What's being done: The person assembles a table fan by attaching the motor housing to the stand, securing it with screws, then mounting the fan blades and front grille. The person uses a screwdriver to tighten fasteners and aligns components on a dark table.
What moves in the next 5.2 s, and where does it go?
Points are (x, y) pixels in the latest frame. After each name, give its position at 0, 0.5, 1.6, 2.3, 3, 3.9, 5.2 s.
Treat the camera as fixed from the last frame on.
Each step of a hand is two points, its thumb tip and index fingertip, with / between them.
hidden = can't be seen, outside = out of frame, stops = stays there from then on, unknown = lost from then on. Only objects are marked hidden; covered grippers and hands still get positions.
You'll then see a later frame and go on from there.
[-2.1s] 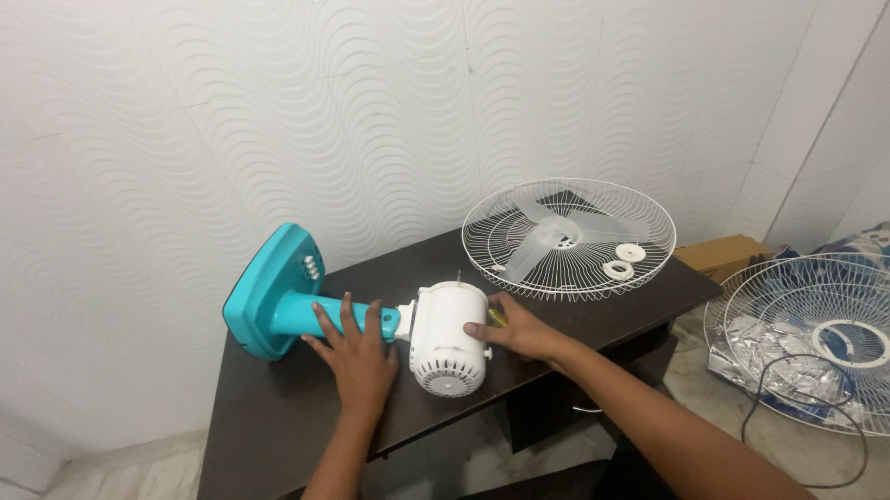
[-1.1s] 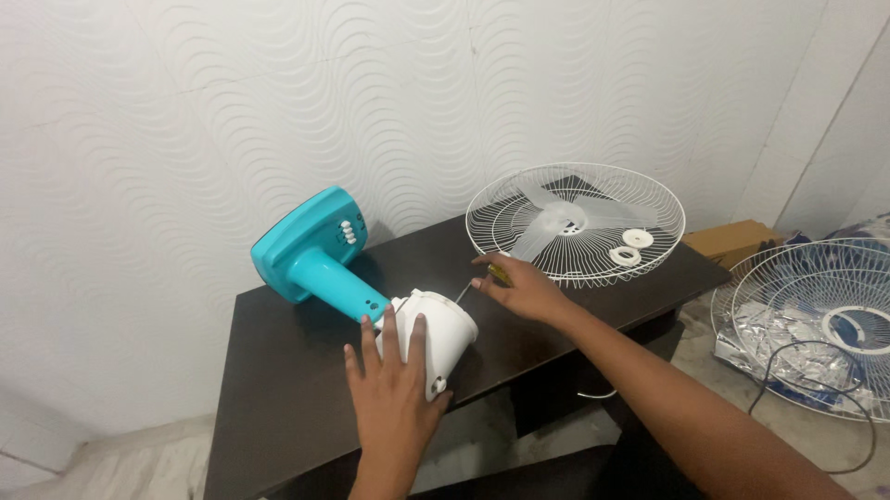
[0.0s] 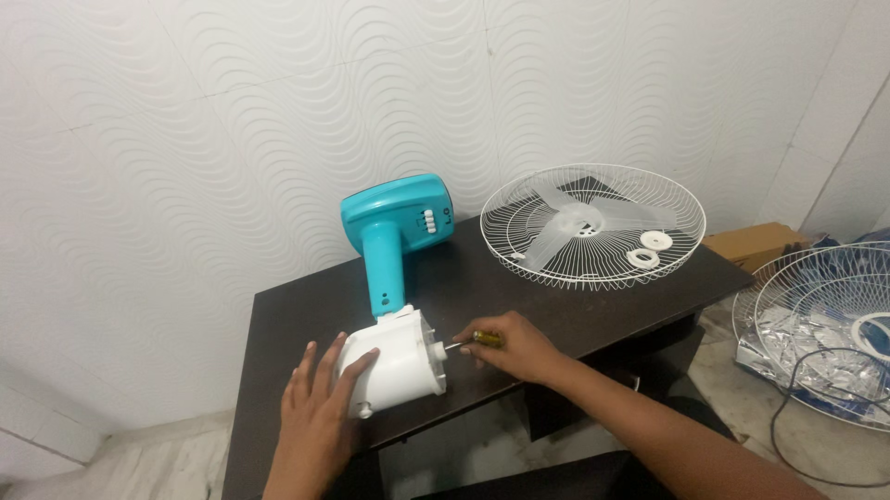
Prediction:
teal fan stand with white motor: (387, 285) (366, 291) (360, 300) (384, 295) (382, 302) (374, 299) (390, 278)
yellow-handled screwdriver: (488, 339) (443, 371) (475, 235) (476, 193) (503, 227) (612, 310) (667, 301)
white wire fan grille: (592, 228) (592, 228) (592, 228) (592, 228) (592, 228) (595, 241) (617, 233)
translucent three-blade fan propeller: (578, 219) (578, 219) (578, 219) (578, 219) (578, 219) (581, 233) (601, 224)
white plastic ring nut: (642, 257) (642, 257) (642, 257) (642, 257) (642, 257) (660, 264) (689, 242)
round white plastic cap: (655, 240) (655, 240) (655, 240) (655, 240) (655, 240) (667, 244) (687, 222)
left hand: (355, 430)/(375, 345) (407, 419)/(362, 340) (352, 414)/(340, 394) (282, 304)/(284, 315) (289, 294)/(272, 290) (282, 341)/(195, 313) (341, 333)/(257, 309)
right hand: (465, 352)/(458, 344) (425, 384)/(408, 365) (451, 255)/(472, 229) (453, 217)/(460, 173) (472, 248)/(477, 183) (614, 321)/(619, 305) (679, 301)/(672, 290)

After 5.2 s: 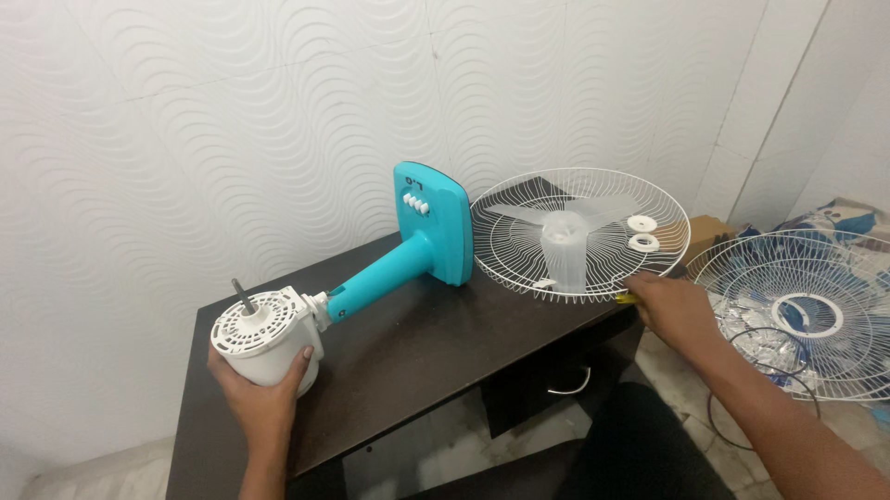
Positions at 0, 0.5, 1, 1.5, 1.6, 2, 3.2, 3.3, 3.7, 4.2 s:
teal fan stand with white motor: (359, 290) (367, 292) (393, 288) (399, 279) (393, 280) (394, 283) stops
yellow-handled screwdriver: (627, 299) (702, 249) (673, 167) (475, 266) (455, 287) (444, 316) (477, 259) (449, 261) (369, 297) (592, 146)
white wire fan grille: (578, 236) (637, 185) (575, 105) (327, 241) (293, 270) (268, 307) (311, 324) stops
translucent three-blade fan propeller: (563, 228) (619, 175) (552, 98) (328, 221) (301, 243) (280, 274) (319, 271) (319, 271) (310, 271) (529, 98)
white plastic ring nut: (644, 243) (715, 194) (668, 102) (437, 190) (409, 210) (390, 243) (399, 255) stops
round white plastic cap: (641, 224) (714, 173) (663, 77) (416, 168) (386, 190) (365, 221) (368, 239) stops
left hand: (309, 350)/(217, 331) (316, 350)/(229, 335) (348, 346)/(265, 332) (360, 348)/(284, 336) (356, 353)/(294, 337) (356, 360)/(316, 346) (354, 362)/(328, 354) (354, 360)/(328, 353) (352, 360)/(328, 353) (348, 365)/(327, 358)
right hand: (638, 298)/(631, 288) (705, 258)/(702, 237) (681, 181)/(672, 153) (485, 268)/(464, 249) (465, 287)/(442, 273) (447, 320)/(425, 307) (463, 277)/(434, 270) (420, 277)/(417, 255) (358, 328)/(351, 251) (560, 166)/(597, 117)

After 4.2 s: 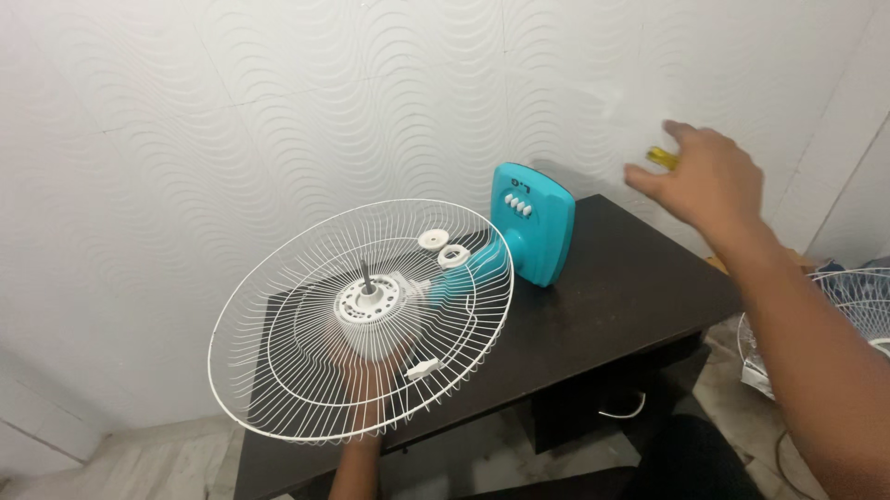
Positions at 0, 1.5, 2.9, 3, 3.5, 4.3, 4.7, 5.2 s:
yellow-handled screwdriver: (663, 158) (518, 230) (520, 269) (522, 268) (551, 249) (428, 248) (431, 254) (383, 246)
white wire fan grille: (364, 312) (358, 291) (368, 324) stops
translucent three-blade fan propeller: (601, 108) (635, 258) stops
white plastic ring nut: (453, 256) (449, 242) (444, 264) (446, 264) (439, 257) (434, 265) (404, 266) (358, 269)
left hand: (396, 362)/(376, 354) (375, 356)/(362, 348) (365, 372)/(357, 362) (364, 372)/(356, 362) (344, 365)/(339, 354) (253, 261)/(254, 245) (360, 329)/(360, 278) (356, 329)/(357, 282)
right hand: (627, 178)/(670, 129) (498, 237)/(492, 243) (493, 274)/(494, 258) (496, 273)/(498, 257) (531, 244)/(519, 249) (436, 257)/(409, 235) (429, 274)/(442, 252) (376, 284)/(365, 256)

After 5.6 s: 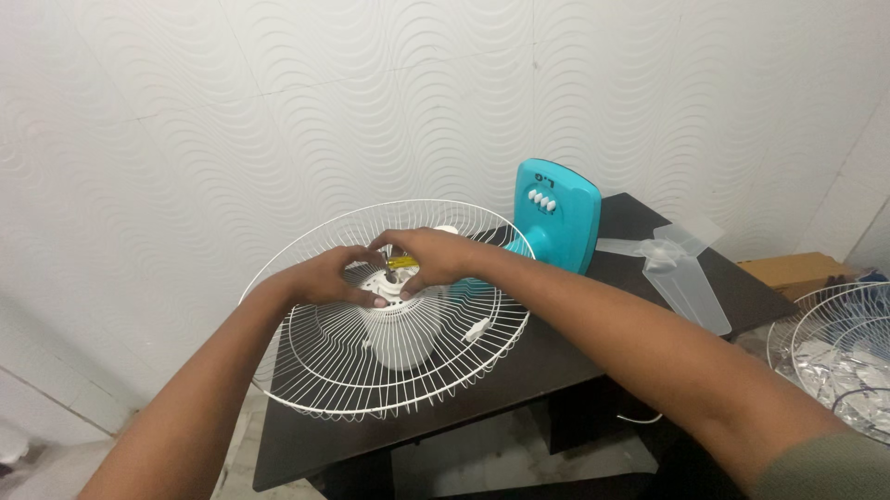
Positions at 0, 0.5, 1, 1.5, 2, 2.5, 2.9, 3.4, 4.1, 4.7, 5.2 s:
yellow-handled screwdriver: (403, 261) (406, 266) (410, 262) (414, 258) (415, 258) (415, 259) (421, 255) (424, 248) (419, 257) stops
left hand: (380, 312)/(380, 267) (385, 304)/(382, 265) (380, 280)/(384, 259) (379, 281)/(382, 254) (382, 297)/(379, 277) (380, 301)/(377, 275) (383, 301)/(375, 283) (378, 296)/(381, 270) (380, 293)/(387, 268) (379, 311)/(381, 276) (384, 304)/(388, 265)
right hand: (409, 300)/(380, 249) (403, 301)/(394, 262) (386, 261)/(415, 266) (390, 285)/(401, 266) (408, 284)/(391, 264) (404, 290)/(400, 268) (409, 280)/(403, 272) (413, 280)/(415, 275) (408, 297)/(407, 270) (411, 296)/(403, 275) (399, 291)/(403, 269)

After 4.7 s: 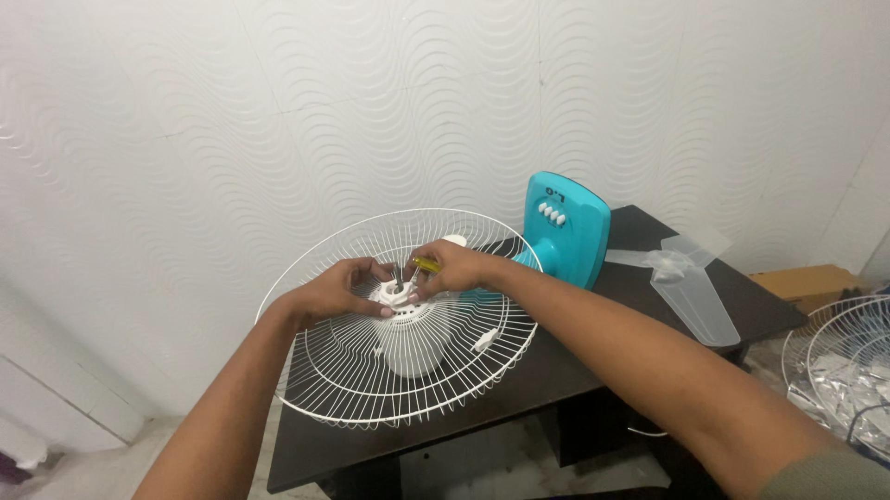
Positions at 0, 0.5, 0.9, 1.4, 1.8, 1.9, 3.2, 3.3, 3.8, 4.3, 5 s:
left hand: (386, 315)/(389, 282) (391, 309)/(396, 271) (390, 305)/(391, 269) (393, 314)/(383, 287) (391, 300)/(390, 284) (388, 305)/(391, 283) (387, 288)/(387, 287) (385, 288)/(385, 289) (386, 295)/(380, 298) (390, 307)/(393, 283) (390, 296)/(396, 276)

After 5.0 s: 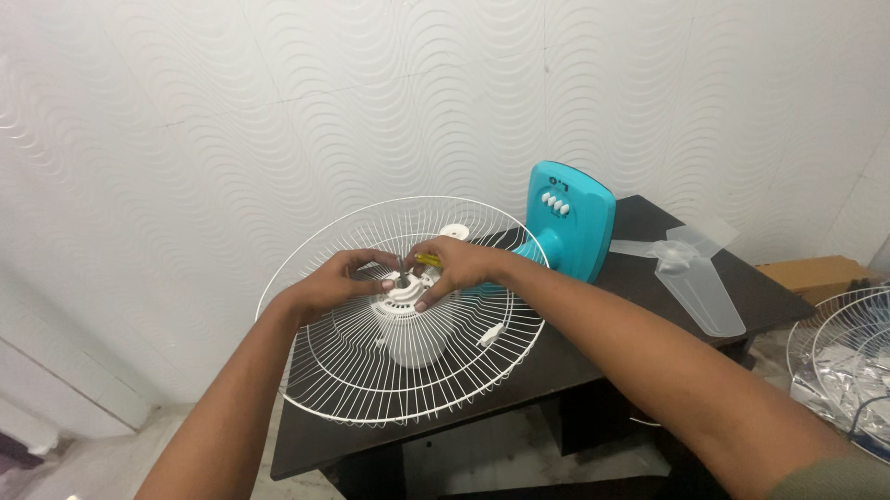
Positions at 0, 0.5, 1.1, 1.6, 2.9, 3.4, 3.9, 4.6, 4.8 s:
left hand: (392, 291)/(398, 271) (391, 290)/(396, 273) (392, 299)/(385, 280) (392, 300)/(381, 289) (394, 310)/(398, 274) (390, 281)/(388, 246) stops
right hand: (422, 310)/(408, 272) (413, 304)/(410, 272) (414, 301)/(410, 269) (416, 294)/(410, 270) (425, 275)/(415, 268) (433, 274)/(416, 268) (435, 276)/(428, 274) (433, 276)/(416, 269) (433, 277)/(420, 273)

